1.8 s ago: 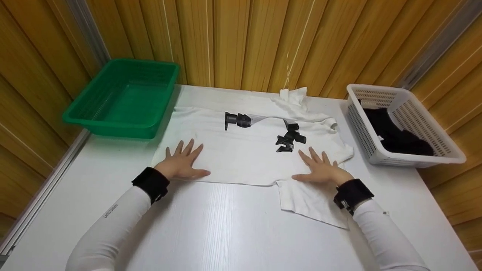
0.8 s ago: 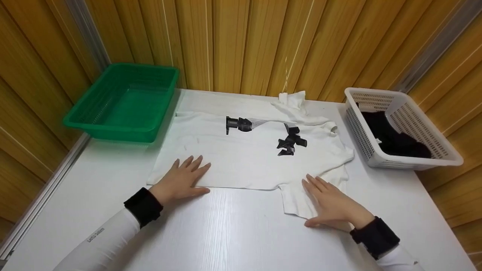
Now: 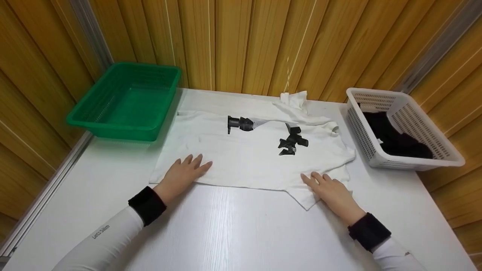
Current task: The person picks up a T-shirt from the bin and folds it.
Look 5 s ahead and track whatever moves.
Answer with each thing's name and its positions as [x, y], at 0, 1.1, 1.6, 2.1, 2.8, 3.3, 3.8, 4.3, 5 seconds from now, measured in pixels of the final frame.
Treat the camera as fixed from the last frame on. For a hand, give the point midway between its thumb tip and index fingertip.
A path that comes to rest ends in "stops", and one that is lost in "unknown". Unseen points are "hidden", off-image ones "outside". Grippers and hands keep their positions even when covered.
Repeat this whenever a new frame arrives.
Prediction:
white T-shirt with black print: [256, 148] [258, 149] [258, 148] [258, 148] [260, 147] [259, 147] [258, 152] [257, 157] [257, 158]
left hand: [203, 170] [182, 173] unknown
right hand: [315, 185] [338, 198] unknown

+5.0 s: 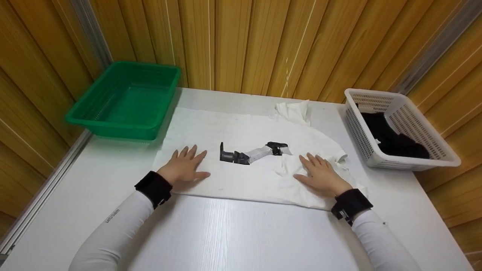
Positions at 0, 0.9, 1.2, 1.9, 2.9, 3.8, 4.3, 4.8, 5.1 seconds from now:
white T-shirt with black print: [256, 157] [256, 162] [257, 167] stops
left hand: [210, 164] [209, 170] [207, 171] [212, 140] unknown
right hand: [303, 168] [305, 173] [308, 174] [308, 139] [314, 137] [332, 128] [315, 145] [322, 137] [316, 132]

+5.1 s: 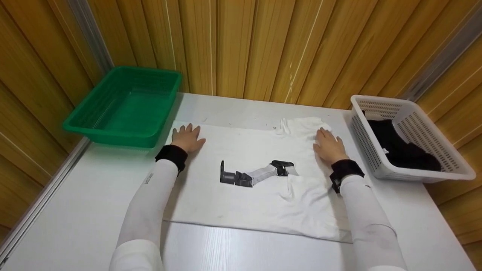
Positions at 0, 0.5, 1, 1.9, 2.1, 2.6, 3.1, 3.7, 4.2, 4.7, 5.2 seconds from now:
white T-shirt with black print: [258, 177] [258, 178] [257, 181] [256, 175] [256, 175] [254, 187] [253, 189] [254, 190] [254, 190] [255, 189] [258, 178]
left hand: [205, 136] [201, 137] [201, 145] [197, 133] [194, 131] [182, 161] [171, 162] [169, 170] [196, 176] [204, 182] unknown
right hand: [321, 140] [314, 147] [312, 150] [323, 128] [322, 131] [315, 199] [322, 209] [319, 217] [308, 204] unknown

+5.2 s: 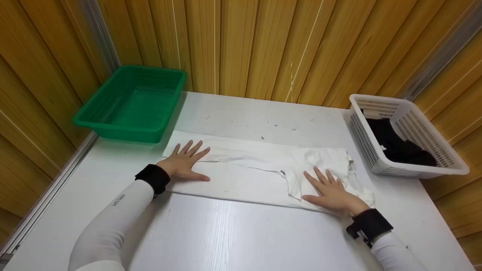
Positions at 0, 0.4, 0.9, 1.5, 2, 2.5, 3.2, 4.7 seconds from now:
white T-shirt with black print: [259, 172] [264, 154] [266, 151] [261, 146] [259, 143] [256, 151] [253, 157] [265, 157]
right hand: [308, 186] [311, 165] [302, 161] [297, 150] [280, 140] [265, 139] [242, 144] [263, 143]

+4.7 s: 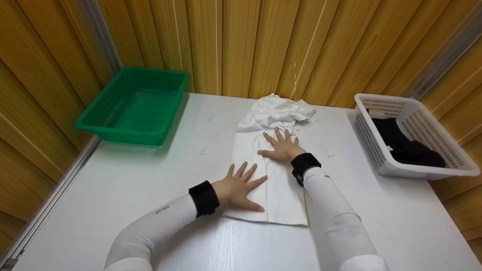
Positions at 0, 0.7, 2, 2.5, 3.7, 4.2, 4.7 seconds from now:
white T-shirt with black print: [268, 158] [267, 157] [268, 157] [268, 158] [272, 161] [274, 158] [274, 149]
right hand: [266, 144] [278, 211] [285, 207] [286, 206] [312, 218] [309, 186] [304, 152]

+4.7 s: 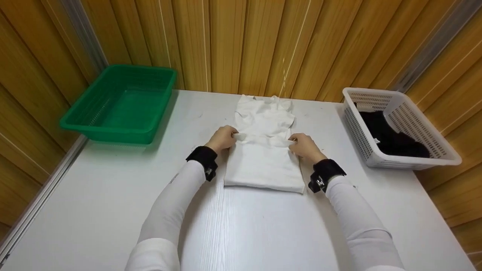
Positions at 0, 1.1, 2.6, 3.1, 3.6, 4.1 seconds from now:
white T-shirt with black print: [264, 145] [262, 143] [263, 144] [263, 143] [258, 149] [259, 172]
left hand: [241, 138] [254, 167] [246, 177] [243, 177] [233, 187] [222, 194]
right hand: [294, 146] [275, 171] [286, 181] [287, 179] [288, 188] [311, 195]

